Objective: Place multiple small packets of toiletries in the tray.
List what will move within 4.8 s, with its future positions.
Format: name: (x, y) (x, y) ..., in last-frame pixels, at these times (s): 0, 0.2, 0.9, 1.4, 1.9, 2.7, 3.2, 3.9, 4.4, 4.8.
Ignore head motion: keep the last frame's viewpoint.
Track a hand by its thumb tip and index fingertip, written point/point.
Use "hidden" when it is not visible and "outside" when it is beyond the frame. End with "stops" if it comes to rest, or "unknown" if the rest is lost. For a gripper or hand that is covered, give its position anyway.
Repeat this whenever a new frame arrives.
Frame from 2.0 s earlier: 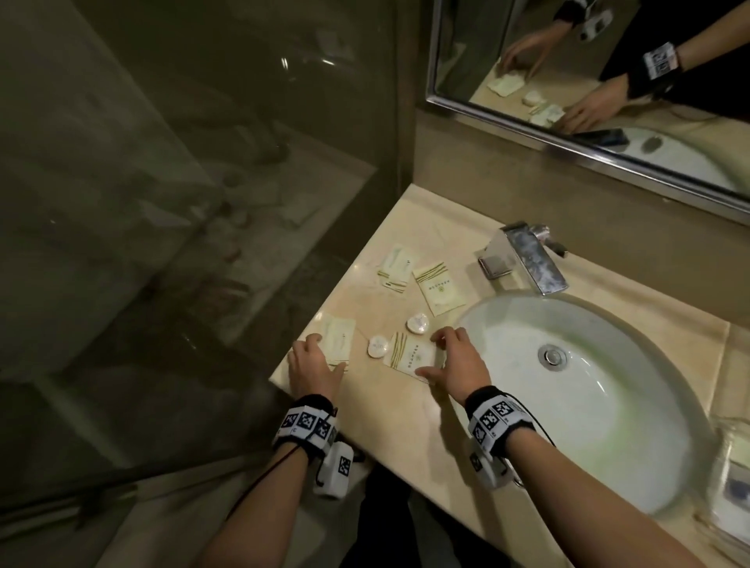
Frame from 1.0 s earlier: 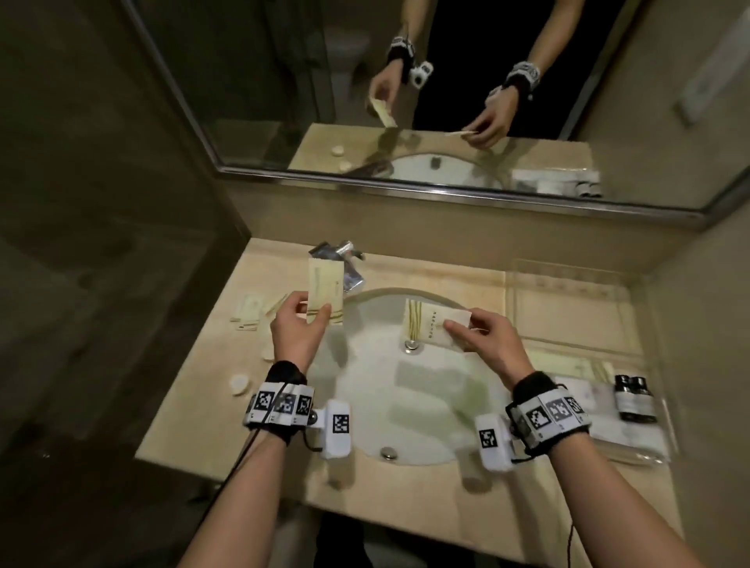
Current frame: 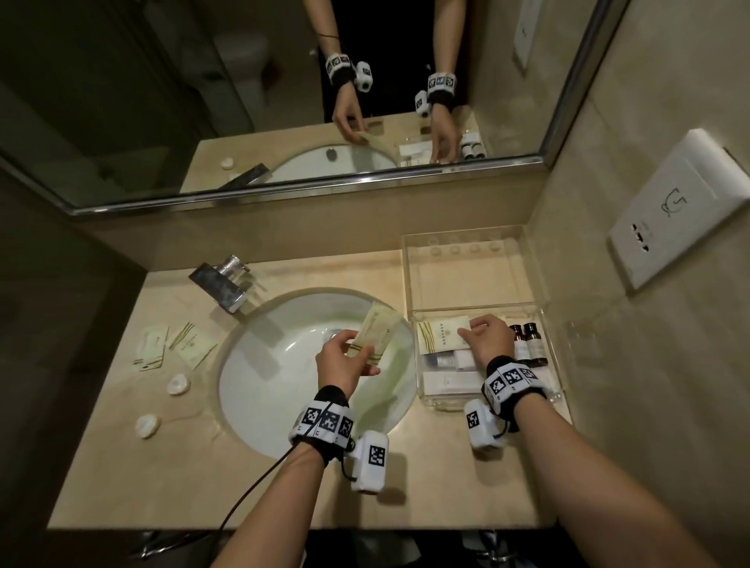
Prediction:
cream striped toiletry packet: (374, 331) (379, 332) (416, 340) (447, 331) stops
cream striped toiletry packet: (192, 344) (192, 344) (192, 344) (192, 344) (192, 344) (192, 344) (192, 344) (189, 337) (157, 297) (297, 272)
small bunch of cream toiletry packets: (150, 347) (150, 347) (150, 347) (150, 347) (150, 347) (150, 347) (150, 347) (152, 345) (120, 314) (218, 278)
left hand: (369, 348)/(366, 340) (371, 345)/(368, 341) (389, 336)/(395, 323) (405, 339)/(417, 334) (419, 360)/(433, 340) (272, 342)/(276, 341) (131, 387)/(132, 381) (155, 353)/(135, 353) (106, 323)/(100, 319) (204, 286)/(195, 272)
right hand: (458, 331)/(469, 329) (461, 330)/(471, 332) (426, 327)/(429, 321) (460, 326)/(477, 316) (455, 328)/(476, 327) (318, 319)/(321, 315) (189, 356)/(194, 349) (185, 347)/(204, 336) (158, 310)/(168, 304) (301, 292)/(312, 285)

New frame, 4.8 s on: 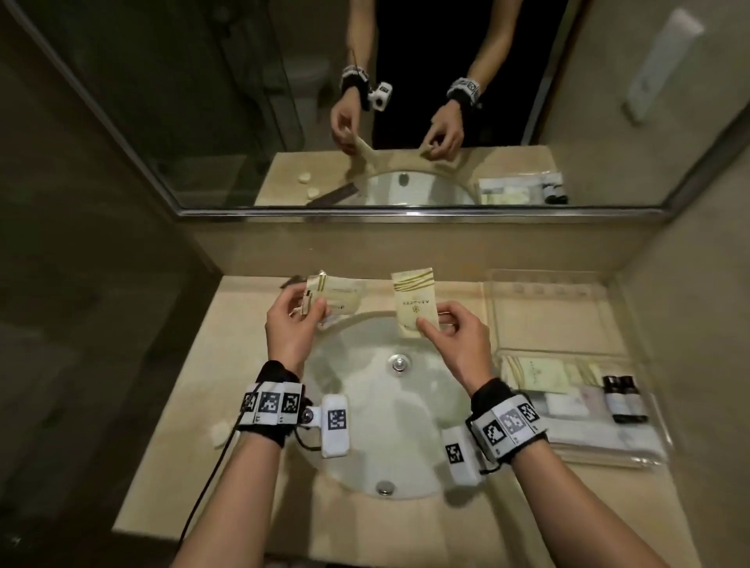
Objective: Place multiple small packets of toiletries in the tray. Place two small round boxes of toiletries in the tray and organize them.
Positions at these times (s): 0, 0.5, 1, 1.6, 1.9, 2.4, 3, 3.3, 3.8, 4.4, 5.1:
cream striped toiletry packet: (415, 300) (568, 396) (550, 425) (562, 433) (562, 433) (562, 433) hidden hidden hidden hidden hidden
small bunch of cream toiletry packets: (333, 296) (482, 350) (483, 366) (555, 395) (561, 386) (560, 390) (552, 425) stops
left hand: (323, 304)/(315, 288) (480, 351)/(470, 341) (483, 365)/(474, 354) (534, 392)/(550, 383) (510, 388)/(530, 367) (546, 405)/(540, 391) (536, 424)/(534, 403) (529, 442)/(533, 403) (521, 441)/(534, 405) (350, 417)/(358, 409) (218, 451)/(202, 430)
right hand: (418, 320)/(427, 314) (583, 394)/(594, 383) (558, 423)/(581, 418) (556, 376)/(552, 369) (586, 386)/(586, 374) (575, 404)/(575, 388) (567, 429)/(577, 421) (565, 432)/(581, 421) (567, 431)/(586, 421) (405, 404)/(405, 408) (251, 415)/(248, 386)

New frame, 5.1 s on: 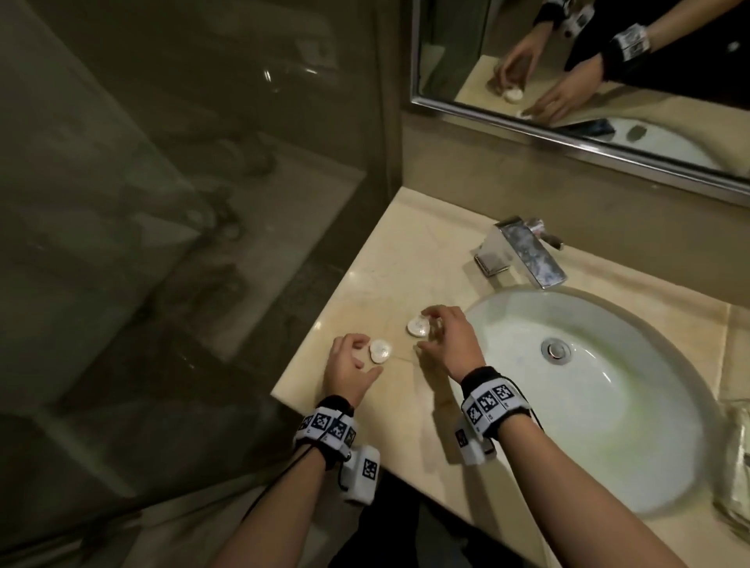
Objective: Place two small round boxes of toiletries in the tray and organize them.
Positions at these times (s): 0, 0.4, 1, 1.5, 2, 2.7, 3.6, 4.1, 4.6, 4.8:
small round white box: (380, 350) (386, 346) (625, 372) outside outside outside hidden hidden hidden hidden
small round white box: (418, 327) (423, 327) (696, 388) outside outside outside outside stops
left hand: (382, 371)/(371, 344) (393, 360)/(393, 337) (637, 394)/(644, 367) outside outside outside outside outside outside outside
right hand: (420, 349)/(423, 319) (421, 343)/(423, 320) (684, 400)/(708, 380) outside outside outside outside outside outside outside

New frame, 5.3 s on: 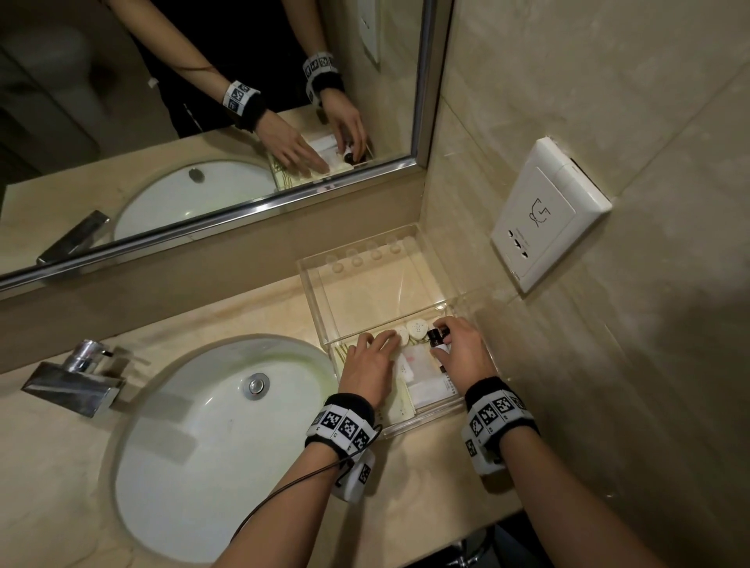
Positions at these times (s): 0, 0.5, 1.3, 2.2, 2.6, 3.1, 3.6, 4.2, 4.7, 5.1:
left hand: (386, 361)/(400, 335) (370, 370)/(400, 330) (366, 378)/(381, 352) (394, 416)/(384, 376) (397, 415)/(393, 380) (361, 384)/(363, 366) (423, 368)/(426, 346) (450, 368)/(437, 325) (449, 368)/(436, 328) (428, 374)/(418, 348)
right hand: (435, 352)/(434, 328) (419, 344)/(414, 323) (425, 361)/(422, 345) (426, 380)/(427, 373) (435, 395)/(434, 384) (390, 360)/(393, 353) (460, 362)/(457, 333) (459, 359)/(446, 320) (457, 358)/(447, 327) (452, 370)/(450, 358)

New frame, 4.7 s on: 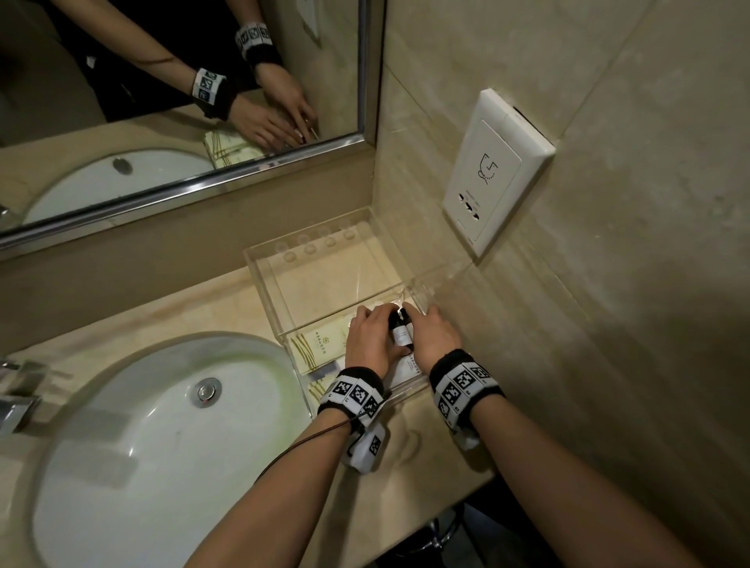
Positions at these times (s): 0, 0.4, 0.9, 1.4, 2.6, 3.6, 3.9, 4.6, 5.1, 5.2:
small bunch of cream toiletry packets: (321, 386) (321, 386) (321, 386) (321, 386) (321, 386) (321, 386) (321, 386) (329, 414) (330, 398) (330, 394)
left hand: (410, 348)/(395, 309) (389, 356)/(378, 330) (374, 407)/(362, 377) (361, 398)/(348, 372) (335, 366)/(335, 340) (328, 408)/(348, 376) (304, 396)/(301, 388) (311, 419)/(309, 397) (309, 408)/(308, 386) (307, 406)/(307, 383)
right hand: (418, 337)/(405, 308) (413, 350)/(410, 338) (407, 369)/(404, 360) (370, 357)/(383, 341) (362, 334)/(348, 321) (366, 382)/(361, 354) (401, 371)/(407, 366) (405, 381)/(420, 375) (404, 370)/(423, 361) (403, 368)/(421, 360)

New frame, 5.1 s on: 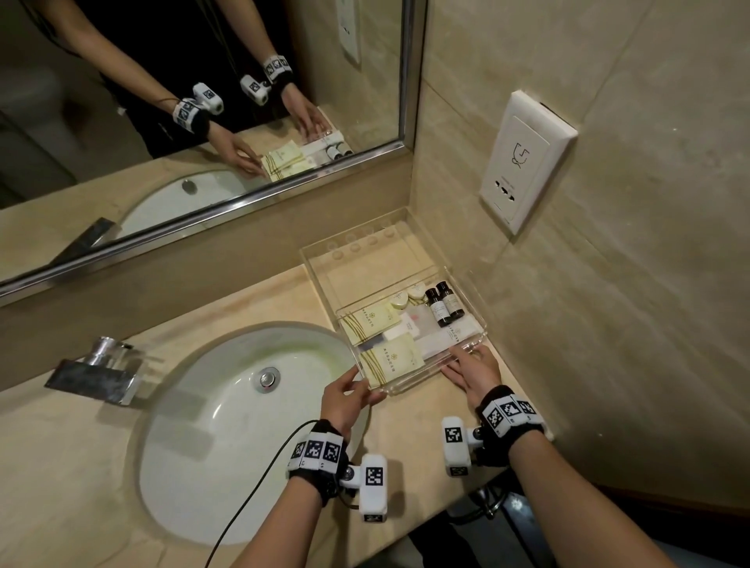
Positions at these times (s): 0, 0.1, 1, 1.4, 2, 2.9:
cream striped toiletry packet: (370, 320) (369, 318) (351, 285) (351, 284) (350, 283) (343, 266)
small bunch of cream toiletry packets: (391, 361) (391, 358) (373, 323) (372, 322) (372, 320) (361, 300)
small round white box: (400, 300) (397, 298) (378, 264) (379, 264) (377, 263) (369, 248)
small round white box: (416, 292) (415, 290) (394, 256) (394, 256) (394, 255) (386, 240)
clear acrylic tray: (411, 330) (410, 328) (390, 294) (390, 293) (390, 291) (380, 275)
small dark bottle with white label: (438, 308) (436, 306) (416, 273) (416, 272) (415, 272) (405, 256)
small dark bottle with white label: (450, 301) (449, 299) (427, 266) (427, 265) (426, 265) (416, 249)
left hand: (366, 382)/(363, 364) (365, 379)/(362, 362) (347, 342)/(343, 333) (365, 321)/(347, 332) (362, 328)/(346, 335) (352, 334)/(355, 335)
right hand: (448, 350)/(464, 344) (447, 348)/(463, 342) (425, 311)/(437, 308) (390, 311)/(449, 317) (397, 300)/(441, 307) (424, 303)/(425, 303)

